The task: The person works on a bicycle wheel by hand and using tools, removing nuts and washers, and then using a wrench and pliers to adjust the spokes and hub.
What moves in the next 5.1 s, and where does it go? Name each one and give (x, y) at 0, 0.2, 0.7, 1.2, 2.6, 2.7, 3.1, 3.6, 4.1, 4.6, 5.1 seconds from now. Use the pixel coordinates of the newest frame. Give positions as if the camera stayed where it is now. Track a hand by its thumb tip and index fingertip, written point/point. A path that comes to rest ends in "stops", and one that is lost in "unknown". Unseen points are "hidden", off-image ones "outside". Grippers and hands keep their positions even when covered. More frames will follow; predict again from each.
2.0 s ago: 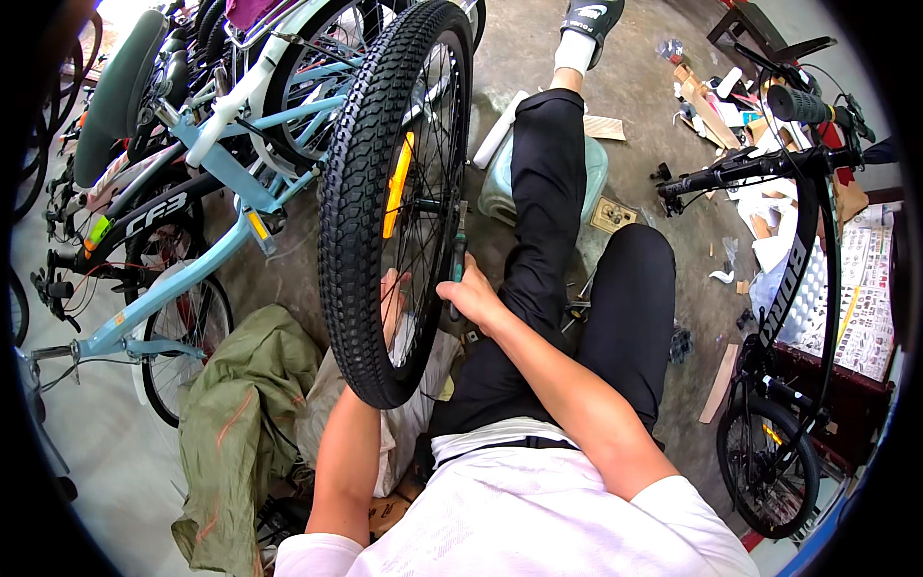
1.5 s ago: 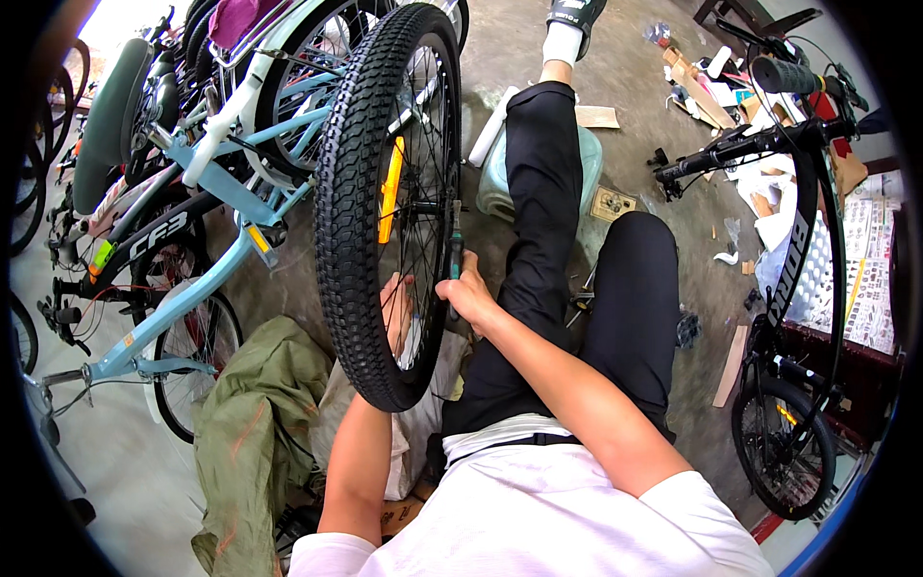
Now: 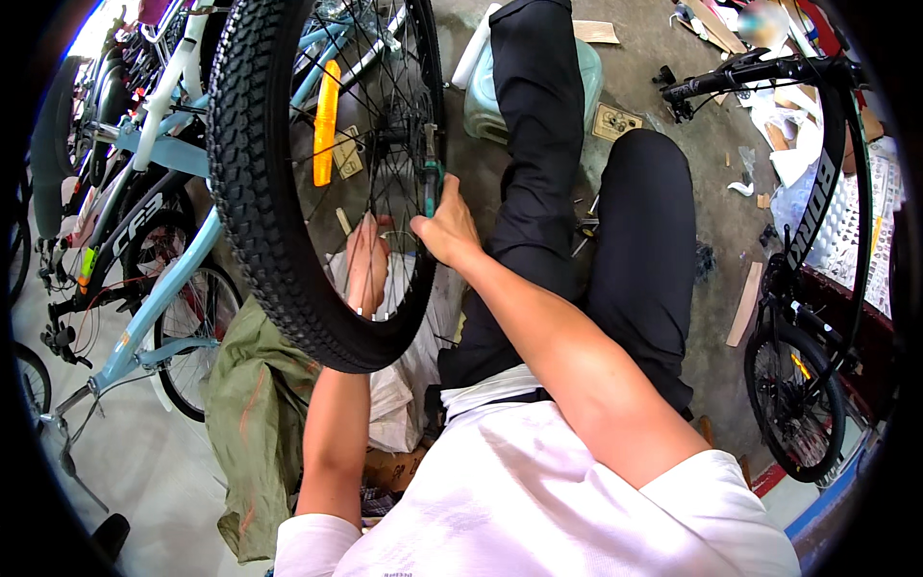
black bicycle wheel with orange reflector: (340, 151) (343, 151) (334, 156) (335, 153) (310, 148) (318, 143) (308, 134) (310, 139) (326, 142) (323, 135) (345, 135)
green-handled pliers: (431, 173) (432, 175) (430, 175) (431, 173) (703, 334) (694, 359) (674, 335) (657, 317) (657, 317) (657, 317) hidden
silver combination wrench: hidden hidden hidden hidden (637, 402) (637, 402) (631, 400) (625, 399) (622, 399) (757, 346) (634, 6)
large dark adjustable wrench: (369, 199) (371, 198) (364, 199) (364, 196) (301, 206) (301, 207) (285, 194) (288, 195) (307, 193) (304, 197) (350, 185)
left hand: (368, 218)/(388, 222) (367, 217)/(388, 224) (361, 216)/(383, 228) (358, 209)/(381, 229) (291, 205)/(309, 217) (295, 196)/(309, 209) (280, 185)/(294, 201) (284, 183)/(300, 200) (301, 185)/(316, 200) (297, 195)/(313, 209) (338, 200)/(361, 217)
right hand: (420, 219)/(446, 182) (421, 220)/(446, 180) (419, 220)/(444, 178) (416, 218)/(448, 173) (695, 327)/(692, 333) (685, 350)/(681, 357) (662, 333)/(661, 345) (610, 421)/(618, 423) (608, 419)/(611, 423) (740, 337)/(750, 330) (601, 14)/(571, 21)

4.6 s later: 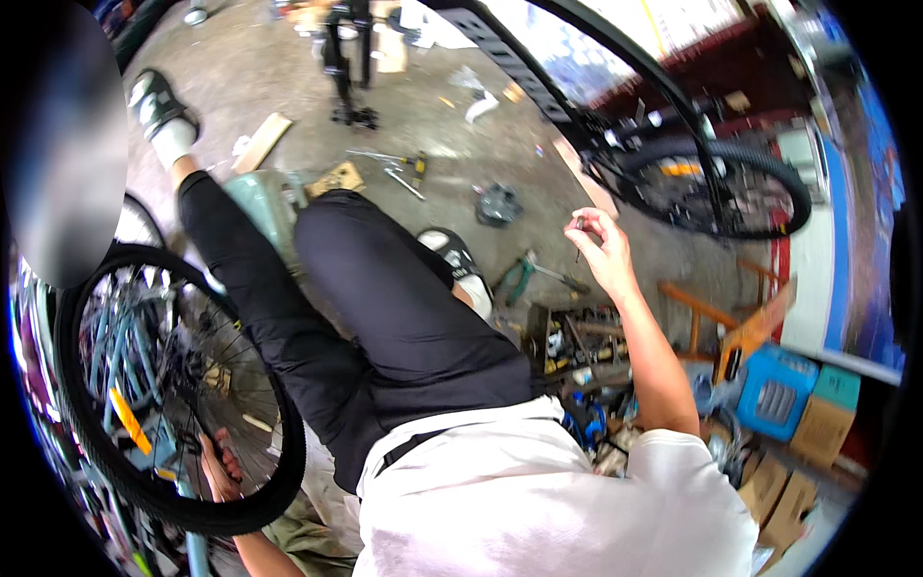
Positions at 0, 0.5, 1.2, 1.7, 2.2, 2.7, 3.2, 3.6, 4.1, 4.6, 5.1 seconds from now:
black bicycle wheel with orange reflector: (182, 387) (187, 381) (183, 381) (181, 382) (182, 382) (181, 382) (180, 384) (186, 383) (213, 364) (198, 396) (198, 396)
silver combination wrench: (584, 228) (128, 263) (243, 364) (239, 357) (241, 351) (233, 376) (224, 387) (232, 380) (266, 380) stops
large dark adjustable wrench: (206, 433) (216, 407) (214, 406) (211, 406) (214, 405) (217, 403) (221, 400) (223, 400) (238, 403) (251, 406) (253, 402)
left hand: (200, 436)/(218, 435) (217, 423)/(242, 419) (214, 422)/(240, 419) (214, 421)/(238, 420) (215, 422)/(239, 418) (219, 419)/(242, 415) (226, 418)/(246, 414) (229, 418)/(248, 411) (253, 412)/(270, 402) stops
right hand: (569, 234)/(575, 217) (156, 239)/(158, 255) (261, 363)/(261, 370) (262, 358)/(256, 345) (262, 356)/(258, 342) (253, 379)/(239, 349) (236, 389)/(228, 363) (243, 383)/(239, 355) (283, 397)/(278, 406) (276, 396)/(277, 402) (268, 398)/(275, 375)

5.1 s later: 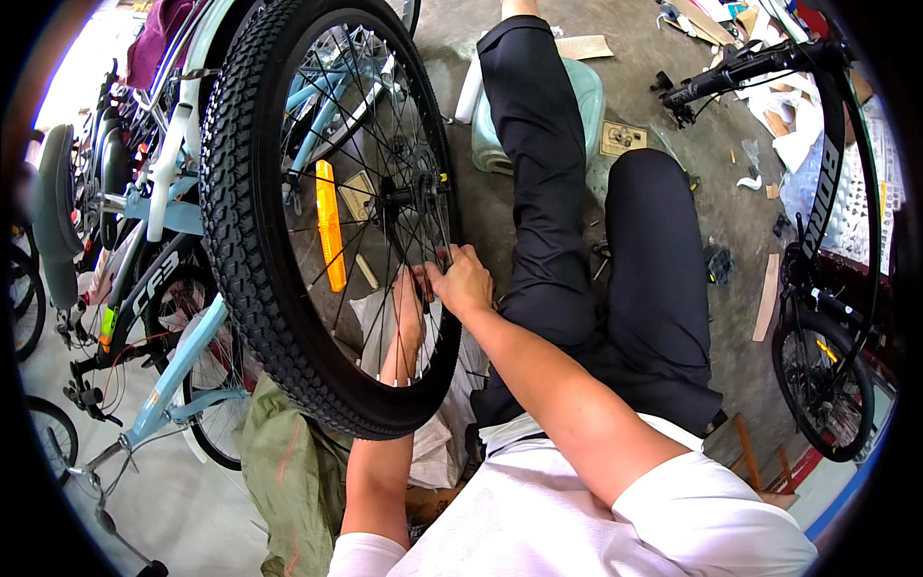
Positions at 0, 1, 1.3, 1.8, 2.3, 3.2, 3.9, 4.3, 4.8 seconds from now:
black bicycle wheel with orange reflector: (340, 208) (351, 201) (352, 204) (344, 205) (345, 205) (344, 205) (360, 197) stops
silver combination wrench: (444, 245) (449, 239) (449, 241) (446, 239) (446, 238) (447, 237) (458, 224) stops
large dark adjustable wrench: (399, 257) (399, 247) (399, 251) (394, 254) (390, 253) (386, 255) (384, 249) (377, 253) (369, 259)
left hand: (398, 262)/(421, 275) (404, 258)/(425, 279) (399, 269)/(418, 288) (395, 270)/(416, 291) (393, 268)/(421, 293) (387, 271)/(417, 285) (380, 266)/(406, 279) (377, 262)/(401, 277) (371, 261)/(394, 276)
right hand: (427, 265)/(447, 248) (433, 258)/(442, 255) (435, 255)/(443, 254) (430, 258)/(441, 256) (431, 258)/(441, 256) (431, 257)/(441, 255) (450, 240)/(457, 236) stops

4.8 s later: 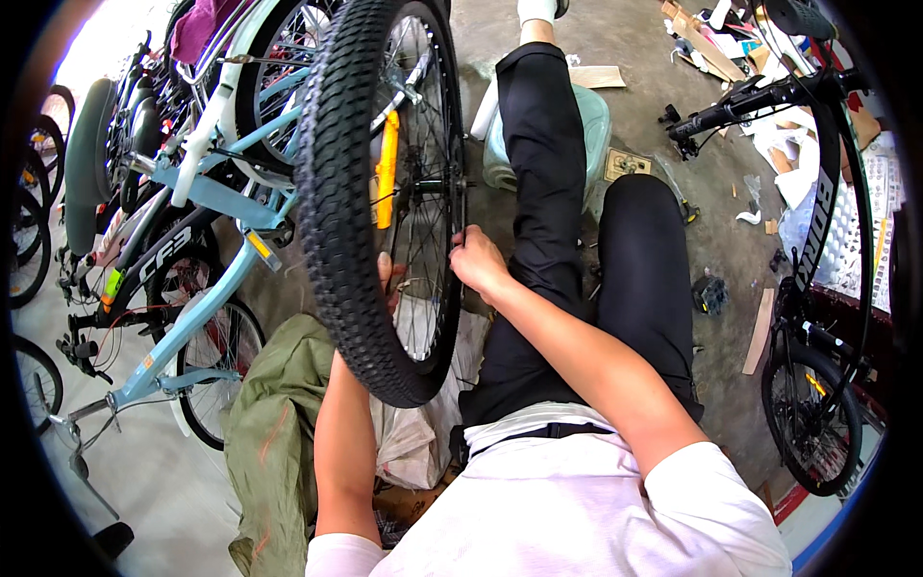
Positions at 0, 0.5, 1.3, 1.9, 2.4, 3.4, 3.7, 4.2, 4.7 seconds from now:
black bicycle wheel with orange reflector: (384, 188) (356, 199) (349, 193) (352, 194) (352, 199) (378, 192) (355, 201) (343, 190) (349, 180)
silver combination wrench: (463, 231) (452, 230) (448, 229) (449, 227) (450, 231) (464, 241) (458, 248) (469, 192) (441, 192)
large dark adjustable wrench: (380, 251) (371, 256) (363, 249) (375, 246) (377, 251) (198, 276) (202, 162) (212, 125) (213, 124)
left hand: (381, 253)/(401, 271) (371, 272)/(381, 287) (362, 277)/(358, 288) (386, 277)/(381, 287) (390, 277)/(385, 289) (244, 289)/(248, 285) (199, 218)/(187, 186) (210, 168)/(199, 146) (208, 164)/(200, 145)
right hand: (459, 248)/(460, 242) (451, 251)/(451, 247) (447, 251)/(445, 244) (448, 247)/(447, 240) (450, 249)/(450, 246) (456, 244)/(458, 235) (448, 254)/(445, 253) (451, 183)/(468, 213) (434, 190)/(446, 202)

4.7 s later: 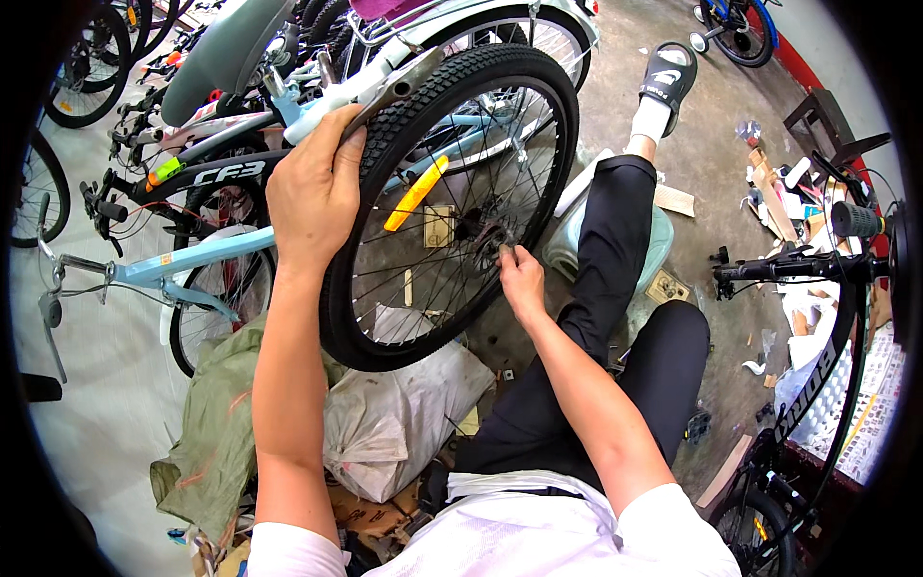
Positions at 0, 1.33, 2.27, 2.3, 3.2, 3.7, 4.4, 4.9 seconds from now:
black bicycle wheel with orange reflector: (450, 208) (462, 214) (463, 216) (467, 214) (462, 215) (466, 219) stops
silver combination wrench: (508, 251) (518, 253) (512, 274) (511, 276) (511, 292) (485, 306) (492, 296) (491, 304)
large dark adjustable wrench: (381, 101) (421, 101) (409, 99) (414, 97) (400, 100) (413, 103) (424, 100) (429, 101)
left hand: (361, 132)/(358, 111) (395, 132)/(390, 111) (389, 135)/(383, 119) (391, 134)/(385, 118) (379, 134)/(375, 119) (389, 143)/(385, 127) (398, 140)/(393, 121) (402, 145)/(396, 124)
right hand: (504, 247)/(508, 261) (515, 249)/(517, 261) (504, 281)/(506, 271) (503, 282)/(507, 271) (519, 281)/(498, 283) (501, 274)/(487, 287) (511, 256)/(492, 269) (488, 293)/(483, 306)

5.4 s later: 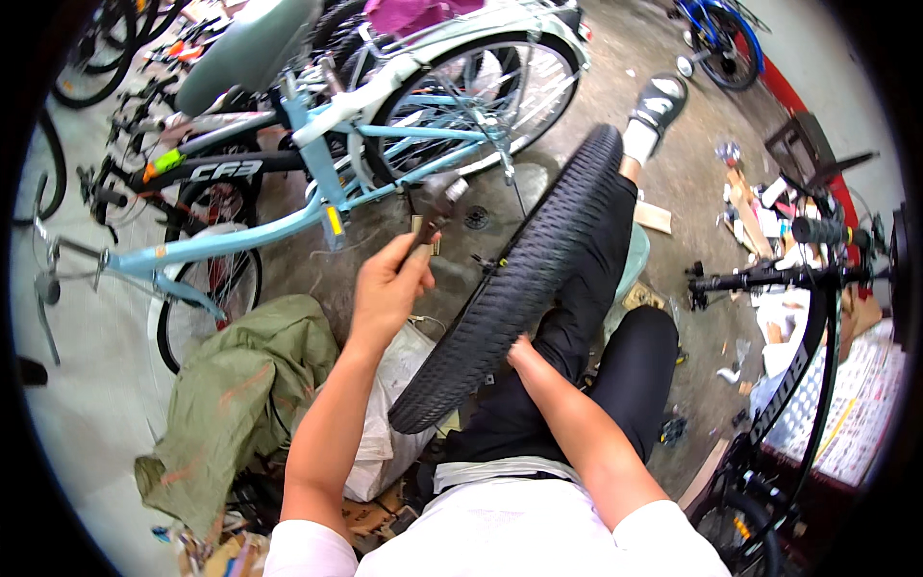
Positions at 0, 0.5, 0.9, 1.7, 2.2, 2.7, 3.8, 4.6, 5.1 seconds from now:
black bicycle wheel with orange reflector: (512, 281) (541, 290) (547, 290) (550, 291) (549, 287) (542, 284) (536, 267) stops
large dark adjustable wrench: (425, 228) (447, 293) (466, 282) (476, 276) (480, 275) (478, 275) (476, 271) (484, 270) (454, 266)
left hand: (426, 252)/(435, 242) (456, 289)/(454, 279) (467, 286)/(467, 275) (477, 281)/(474, 272) (482, 283)/(475, 276) (475, 284)/(469, 280) (468, 284)/(465, 277) (478, 290)/(474, 280) (457, 273)/(446, 272)
right hand: (482, 322)/(481, 314) (508, 315)/(499, 324) (506, 312)/(497, 325) (508, 313)/(501, 321) (509, 308)/(501, 321) (498, 310)/(496, 320) (508, 298)/(502, 311) stops

